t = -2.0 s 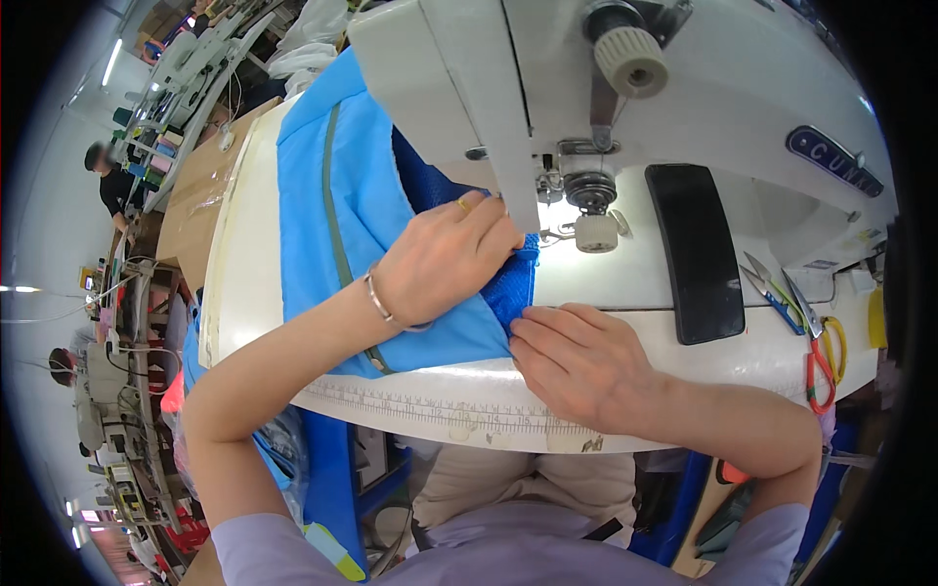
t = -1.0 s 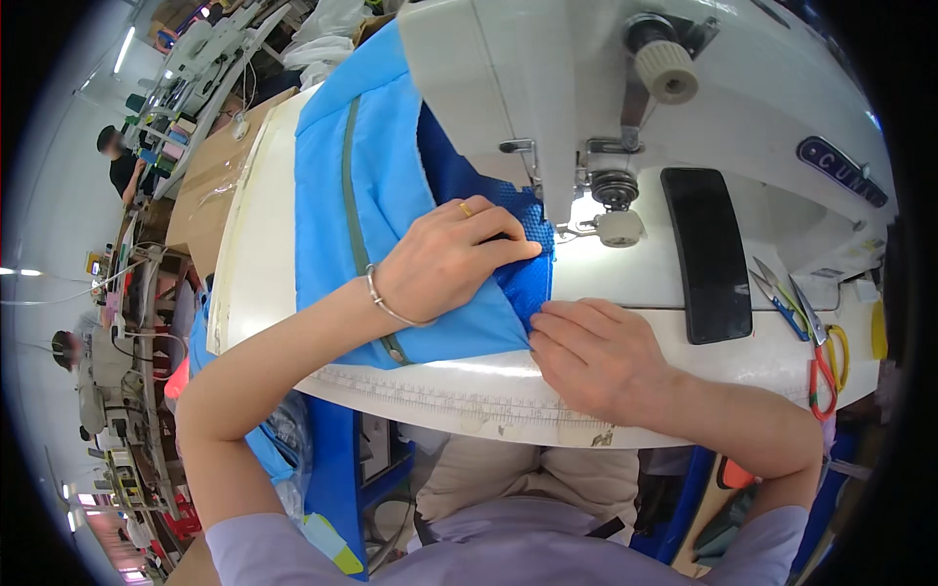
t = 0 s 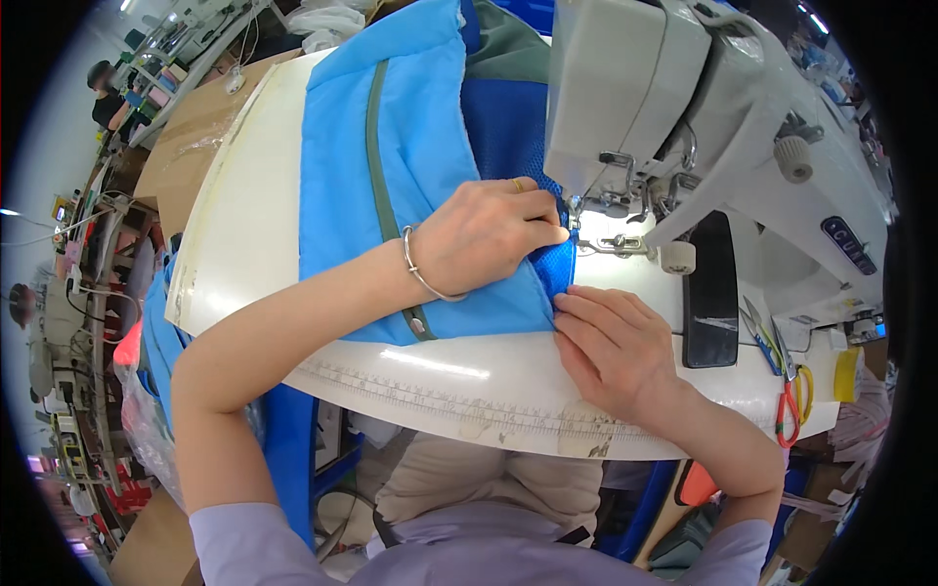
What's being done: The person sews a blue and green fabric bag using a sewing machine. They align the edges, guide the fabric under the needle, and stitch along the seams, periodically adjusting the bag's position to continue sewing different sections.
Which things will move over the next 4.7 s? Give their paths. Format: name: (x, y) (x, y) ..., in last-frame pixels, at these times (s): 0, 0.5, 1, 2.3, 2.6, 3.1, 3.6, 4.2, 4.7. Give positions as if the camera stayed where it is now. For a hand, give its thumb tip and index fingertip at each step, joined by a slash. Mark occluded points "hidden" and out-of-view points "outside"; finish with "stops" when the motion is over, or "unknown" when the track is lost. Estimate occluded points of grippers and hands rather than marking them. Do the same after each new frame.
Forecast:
blue and green zippered fabric bag: (437, 161) (431, 160) (421, 154) (428, 134) (356, 192) (312, 252) (199, 257) (175, 328) (142, 571)
left hand: (532, 236)/(556, 235) (529, 230)/(551, 232) (522, 212)/(547, 214) (544, 216)/(558, 215) (443, 282)/(465, 282) (357, 446)/(369, 408) (81, 297)/(120, 259) (33, 360)/(43, 309) unknown
right hand: (563, 337)/(563, 317) (558, 332)/(560, 313) (650, 215)/(655, 202) (619, 303)/(624, 306) (615, 320)/(619, 321) (571, 443)/(568, 440) (558, 422)/(551, 420) (558, 422)/(553, 419) (410, 548)/(439, 569)

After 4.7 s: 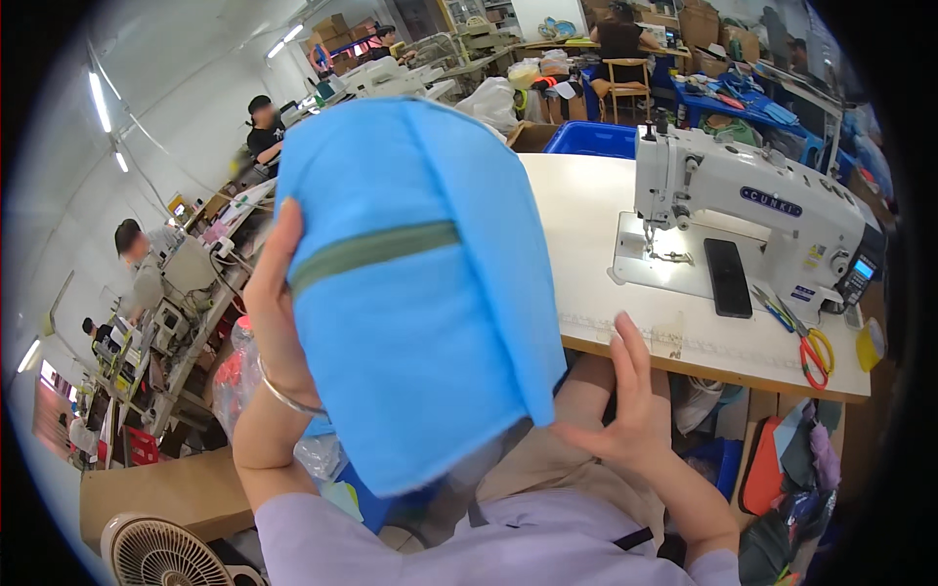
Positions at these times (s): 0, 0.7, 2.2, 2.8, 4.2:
blue and green zippered fabric bag: (418, 286) (527, 357) (517, 346) (546, 316) (565, 296)
left hand: (276, 211)/(348, 192) (394, 290)/(404, 206) (486, 257)/(503, 244) (622, 201)/(616, 190) (633, 276)/(633, 244)
right hand: (561, 412)/(610, 334) (606, 383)/(626, 304) (610, 375)/(594, 384) (585, 377)/(570, 374) (559, 435)/(559, 447)

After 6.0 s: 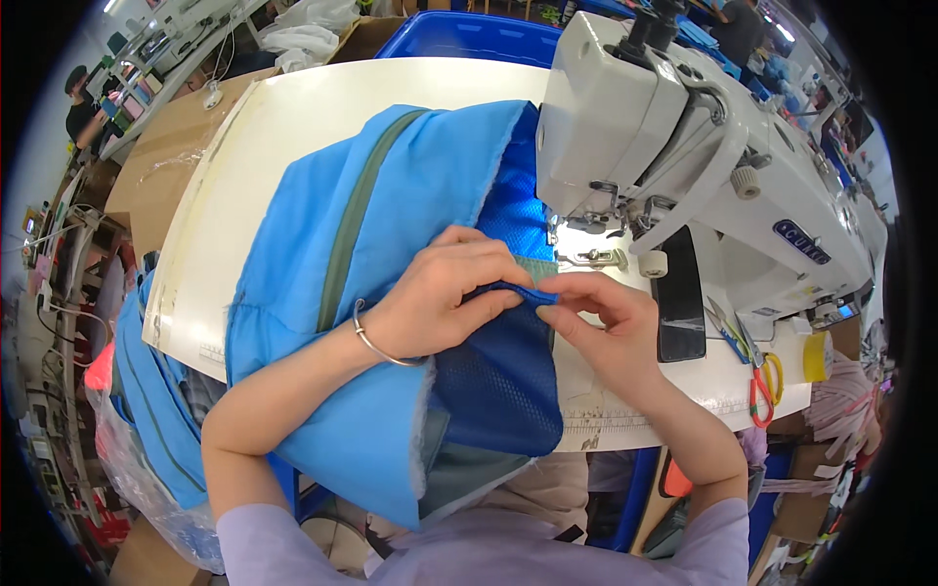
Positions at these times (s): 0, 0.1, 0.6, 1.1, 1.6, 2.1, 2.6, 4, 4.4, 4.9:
blue and green zippered fabric bag: (403, 293) (405, 294) (406, 298) (401, 292) (417, 319) (406, 322) (403, 325) (391, 288) (393, 279) (395, 276)
left hand: (506, 306)/(522, 288) (510, 313)/(526, 294) (520, 307)/(527, 288) (468, 303)/(470, 293) (506, 250)/(503, 242) (499, 255)/(495, 245) (494, 254)/(487, 245) (498, 284)/(531, 259) (503, 286)/(532, 261) (501, 284)/(540, 258)
right hand: (542, 318)/(537, 284) (544, 313)/(540, 289) (546, 316)/(549, 299) (523, 359)/(526, 325) (523, 366)/(522, 336) (517, 363)/(519, 336) (519, 364)/(520, 345) (528, 310)/(547, 263) (534, 316)/(551, 283) (545, 349)/(545, 330)

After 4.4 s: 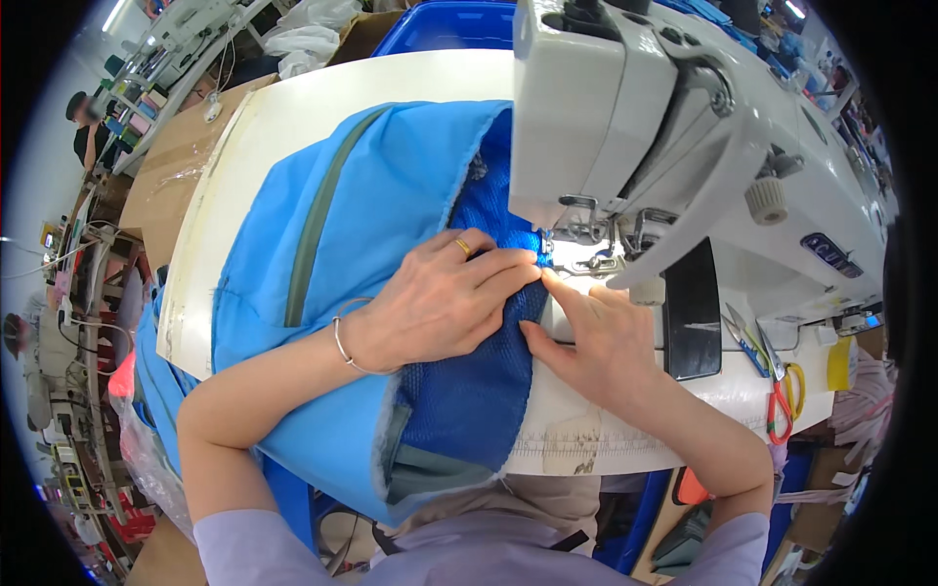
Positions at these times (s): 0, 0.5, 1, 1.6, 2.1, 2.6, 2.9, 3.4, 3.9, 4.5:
blue and green zippered fabric bag: (381, 293) (383, 290) (380, 287) (385, 292) (378, 302) (375, 363) (384, 370) (405, 398) (381, 370) (387, 380)
left hand: (497, 297)/(527, 270) (495, 294)/(536, 266) (499, 285)/(527, 265) (499, 276)/(532, 252) (489, 277)/(527, 251) (421, 478)/(444, 450) (379, 450)/(419, 427) (300, 482)/(337, 448) (365, 480)/(403, 466) (518, 313)/(545, 311)
right hand: (532, 327)/(551, 292) (543, 364)/(540, 345) (550, 340)/(543, 320) (556, 340)/(553, 322) (559, 332)/(554, 320) (489, 454)/(493, 416) (493, 447)/(491, 417) (506, 441)/(508, 409) (467, 489)/(469, 477) (477, 485)/(478, 475)

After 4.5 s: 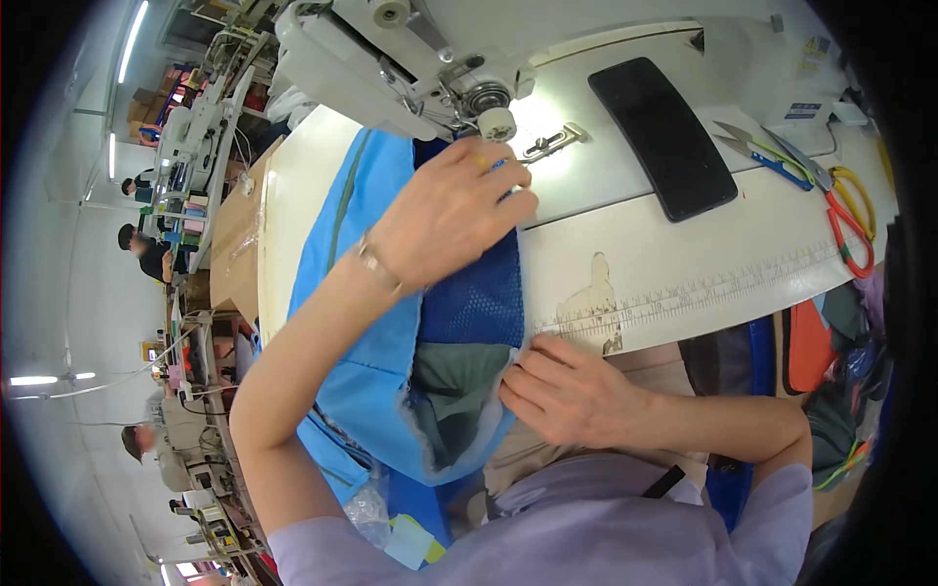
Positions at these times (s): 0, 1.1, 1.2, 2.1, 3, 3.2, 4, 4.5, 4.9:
blue and green zippered fabric bag: (403, 308) (405, 292) (405, 291) (400, 290) (401, 284) (403, 284) (399, 279) (400, 279) (410, 274)
left hand: (494, 219)/(517, 207) (479, 303)/(501, 262) (474, 298)/(503, 263) (479, 280)/(509, 266) (507, 282)/(491, 286) (504, 286)/(490, 287) (476, 290)/(485, 287) (483, 290)/(512, 248) (496, 292)/(524, 247)
right hand: (527, 396)/(524, 384) (533, 407)/(521, 381) (534, 395)/(524, 370) (556, 340)/(536, 301) (556, 347)/(527, 306) (564, 342)/(531, 304) (554, 323)/(535, 294) (560, 324)/(536, 297) (577, 321)/(548, 298)

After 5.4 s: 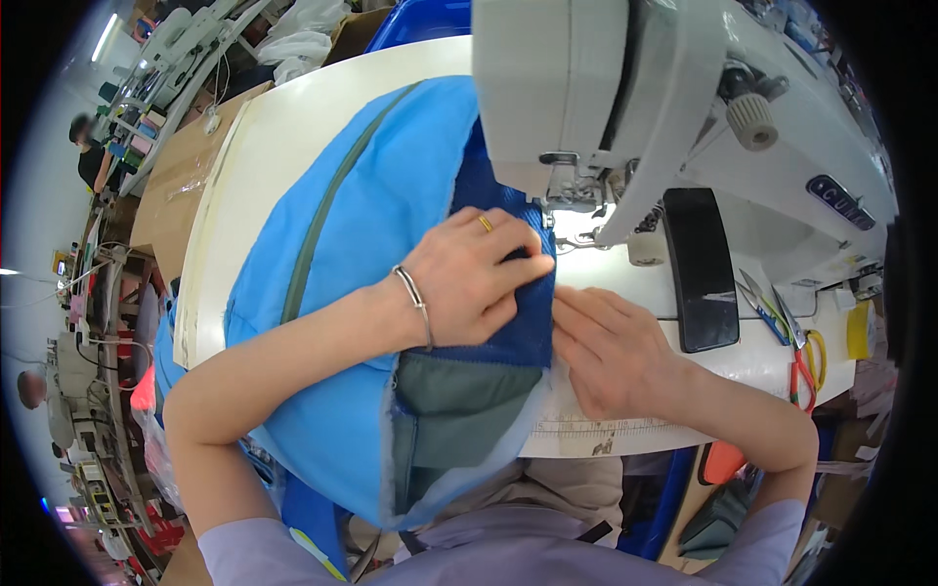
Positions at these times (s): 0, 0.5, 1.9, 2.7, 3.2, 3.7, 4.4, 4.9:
blue and green zippered fabric bag: (396, 286) (399, 308) (385, 283) (394, 313) (399, 319) (397, 323) (396, 315) (393, 315)
left hand: (496, 294)/(548, 266) (486, 346)/(534, 308) (481, 260)/(527, 243) (507, 398)/(519, 359) (485, 283)/(497, 253) (496, 284)/(505, 274) (500, 323)/(533, 293) (477, 409)/(501, 350)
right hand: (571, 365)/(555, 328) (556, 381)/(549, 353) (555, 308)/(555, 271) (531, 402)/(527, 379) (539, 399)/(541, 385) (536, 400)/(532, 381) (540, 402)/(529, 378) (545, 416)/(518, 391)

